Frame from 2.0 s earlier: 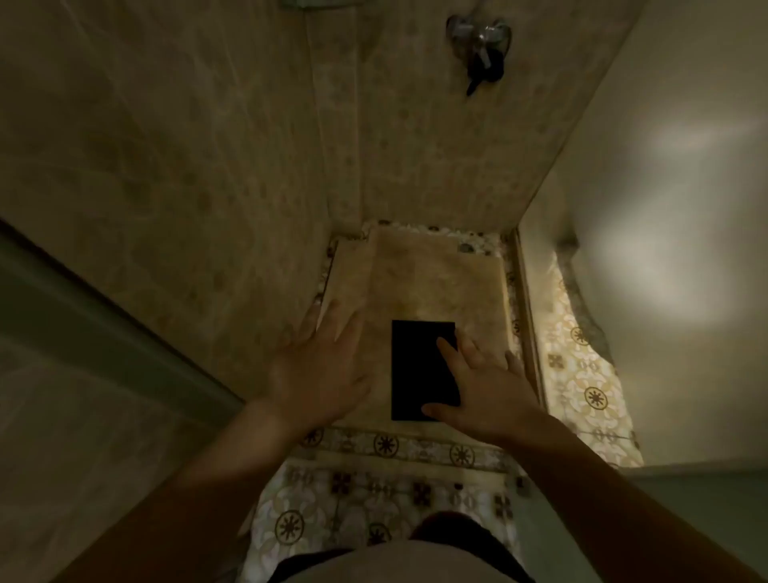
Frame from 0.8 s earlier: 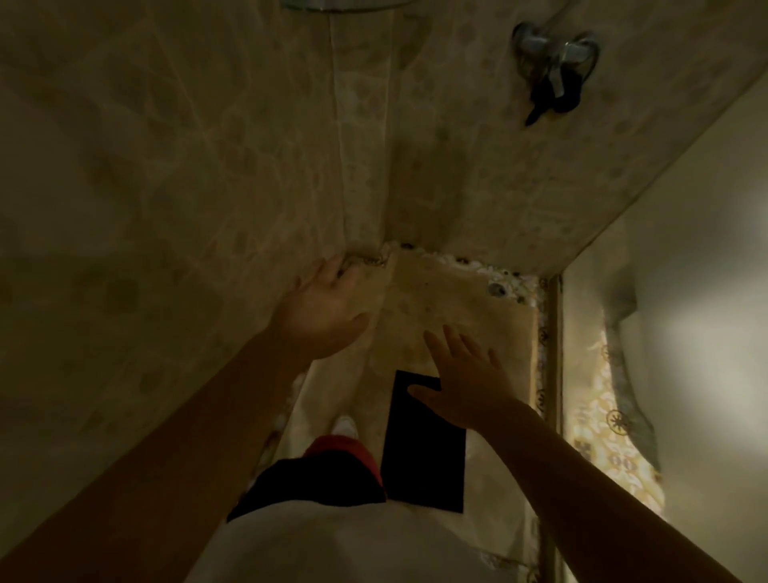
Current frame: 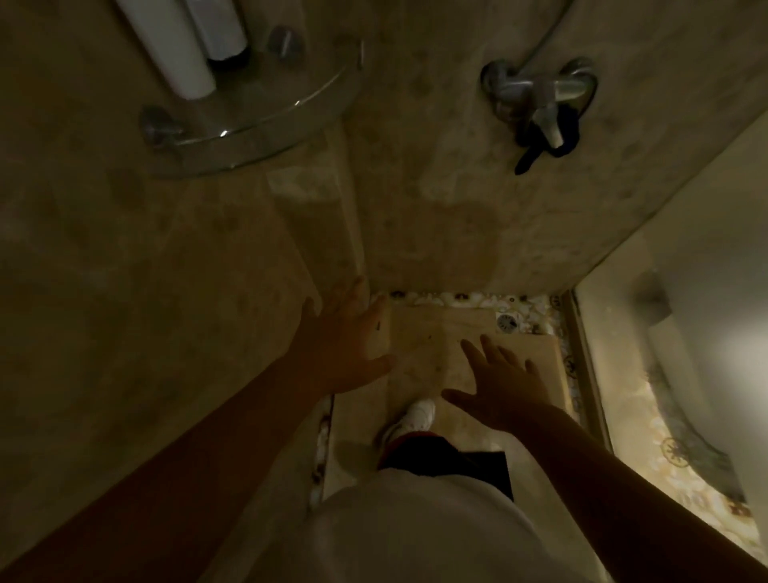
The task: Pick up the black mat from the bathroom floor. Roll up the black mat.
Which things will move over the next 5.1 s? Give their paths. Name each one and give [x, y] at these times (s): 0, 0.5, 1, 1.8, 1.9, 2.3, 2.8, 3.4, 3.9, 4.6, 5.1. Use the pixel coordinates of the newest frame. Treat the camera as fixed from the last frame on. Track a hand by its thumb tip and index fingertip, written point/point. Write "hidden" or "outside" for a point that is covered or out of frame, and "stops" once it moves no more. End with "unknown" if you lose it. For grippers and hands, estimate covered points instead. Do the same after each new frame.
black textured mat: [486, 472] [486, 472] [486, 472] [486, 472] [486, 472] [486, 472] [486, 472] [486, 472] [468, 530] [470, 539] [471, 540]
left hand: [401, 354]/[384, 287] [509, 249]/[516, 204] [653, 281]/[721, 266] [624, 431]/[699, 509] [619, 442]/[688, 527] [645, 499]/outside [599, 523]/outside [505, 481]/[507, 521] [489, 449]/[488, 480] [503, 465]/[492, 475] [496, 473]/[492, 478]
right hand: [442, 390]/[465, 335] [505, 293]/[539, 270] [589, 324]/[646, 351] [531, 433]/[544, 510] [528, 439]/[534, 516] [543, 456]/[515, 502] [525, 460]/[512, 513] [461, 464]/[461, 497] [448, 453]/[455, 480] [449, 473]/[449, 480] [453, 472]/[445, 482]

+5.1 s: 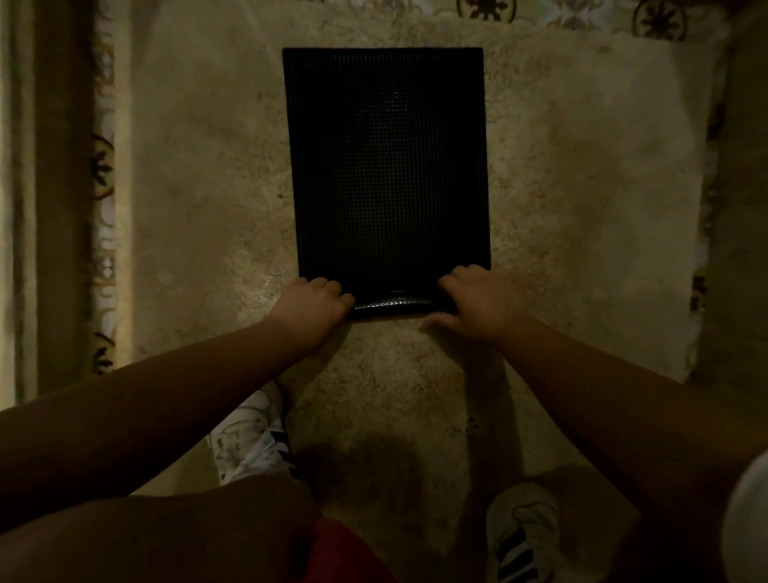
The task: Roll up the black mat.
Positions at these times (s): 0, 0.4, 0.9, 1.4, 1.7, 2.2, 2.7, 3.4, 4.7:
black textured mat: [389, 186] [388, 179] [387, 174] [388, 173] [387, 171] [386, 166] [390, 172] [391, 169] [379, 196]
left hand: [332, 312]/[340, 299] [340, 301]/[344, 284] [333, 288]/[337, 267] [333, 325]/[352, 272] [339, 313]/[344, 263] [328, 269]/[344, 246] [331, 268]/[338, 252] [324, 264]/[344, 235] [337, 279]/[339, 252]
right hand: [432, 311]/[446, 288] [444, 295]/[448, 277] [438, 291]/[447, 279] [440, 283]/[444, 273] [439, 275]/[441, 259] [447, 275]/[447, 254] [434, 277]/[438, 260] [436, 265]/[450, 261] [442, 288]/[448, 261]

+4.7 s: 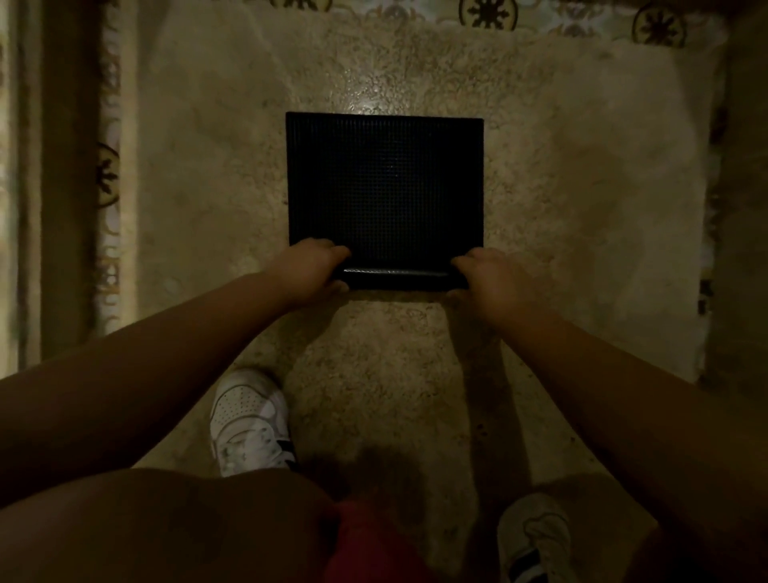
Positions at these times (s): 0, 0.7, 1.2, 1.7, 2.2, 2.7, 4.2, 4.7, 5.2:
black textured mat: [385, 203] [385, 194] [386, 193] [386, 215] [386, 216] [384, 221] [384, 228] [391, 218] [387, 211]
left hand: [344, 286]/[346, 259] [367, 257]/[366, 237] [354, 286]/[355, 229] [349, 274]/[345, 246] [349, 268]/[344, 225] [351, 263]/[349, 220] [346, 259]/[337, 216] [340, 235]/[335, 188] [322, 230]/[323, 177]
right hand: [450, 294]/[455, 268] [447, 274]/[458, 243] [451, 266]/[456, 238] [441, 312]/[448, 255] [447, 284]/[443, 248] [438, 297]/[449, 253] [464, 269]/[470, 240] [456, 261]/[473, 206] [461, 243]/[470, 209]

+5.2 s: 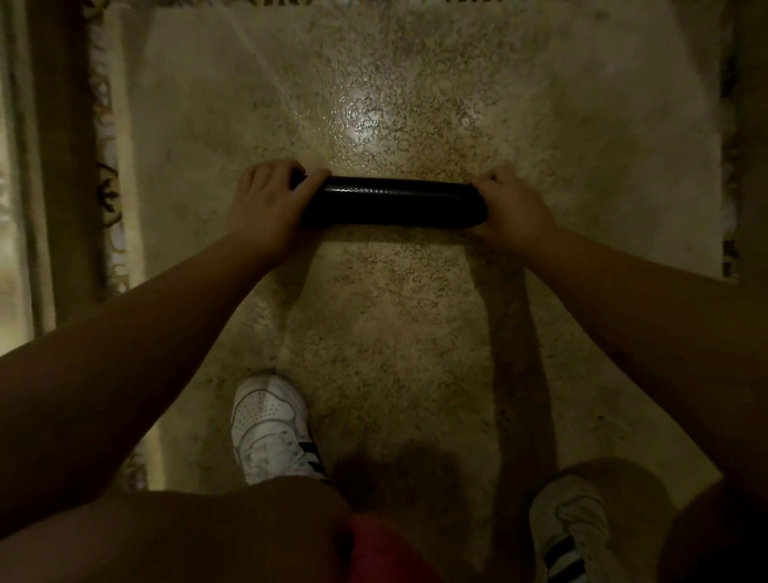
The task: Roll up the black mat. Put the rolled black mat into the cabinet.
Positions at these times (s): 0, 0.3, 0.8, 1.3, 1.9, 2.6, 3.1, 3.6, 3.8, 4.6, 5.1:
black textured mat: [386, 201] [385, 219] [378, 221] [376, 225] [357, 214] hidden hidden hidden hidden hidden hidden
left hand: [323, 226]/[319, 173] [308, 242]/[302, 190] [301, 250]/[285, 202] [294, 248]/[281, 194] [265, 236]/[252, 208] unknown
right hand: [465, 226]/[472, 190] [464, 239]/[471, 188] [457, 252]/[470, 186] [462, 241]/[465, 200] [446, 208]/[445, 182] unknown

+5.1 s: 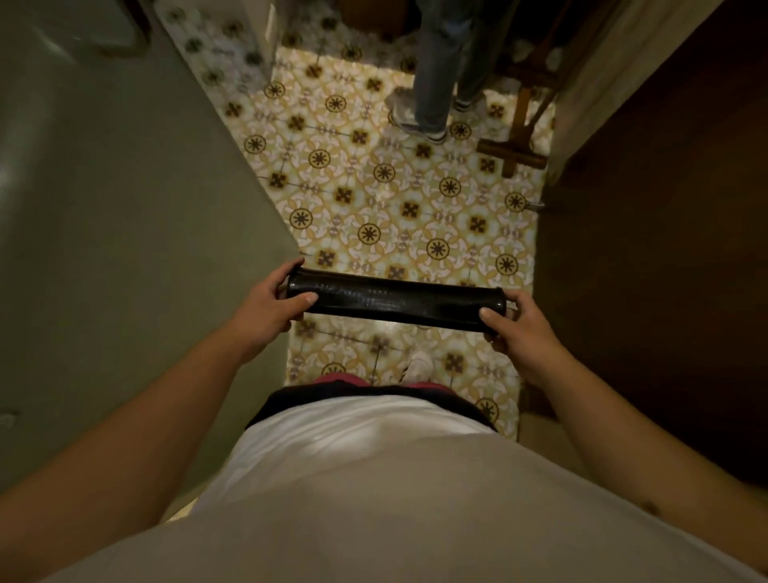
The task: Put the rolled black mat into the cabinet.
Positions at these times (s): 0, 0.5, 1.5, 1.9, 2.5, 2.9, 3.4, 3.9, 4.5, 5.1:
black textured mat: [396, 301] [425, 186] [308, 3] outside outside outside outside outside outside outside
left hand: [314, 294]/[307, 258] [353, 191]/[340, 159] [255, 22]/[229, 21] outside outside outside outside outside outside outside
right hand: [481, 309]/[492, 294] [499, 180]/[506, 168] outside outside outside outside outside outside outside outside

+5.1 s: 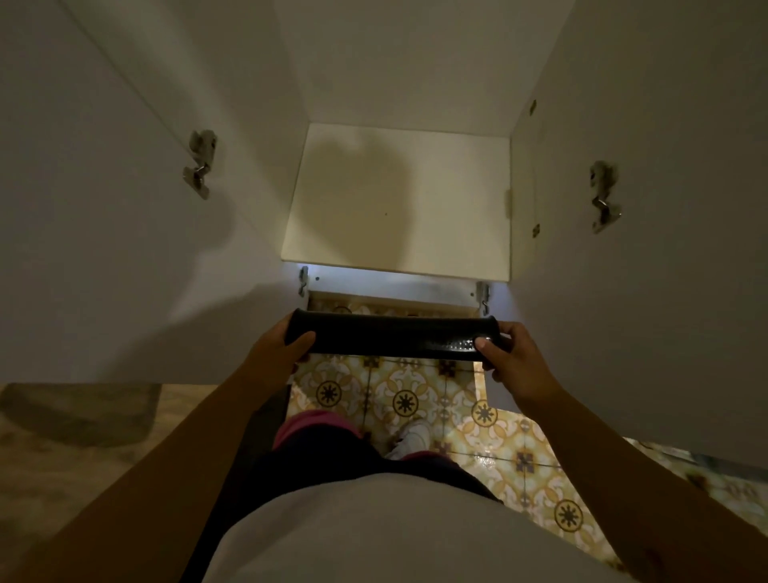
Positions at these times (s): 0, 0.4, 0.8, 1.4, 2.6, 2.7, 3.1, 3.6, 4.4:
black textured mat: [394, 337] [384, 308] [370, 305] [358, 284] [354, 277] [352, 274] [334, 266] [327, 264] [321, 258]
left hand: [313, 332]/[314, 320] [319, 300]/[319, 284] [326, 298]/[323, 286] [327, 287]/[324, 278] [328, 293]/[320, 290] [329, 292]/[320, 290] [330, 289]/[324, 290] [327, 286]/[327, 289] [324, 284]/[316, 279]
right hand: [479, 339]/[485, 329] [453, 317]/[463, 309] [415, 313]/[423, 305] [391, 285]/[398, 278] [368, 267]/[385, 272] [358, 265]/[377, 269] [332, 266]/[347, 254] [324, 274]/[336, 259] [328, 277]/[333, 260]

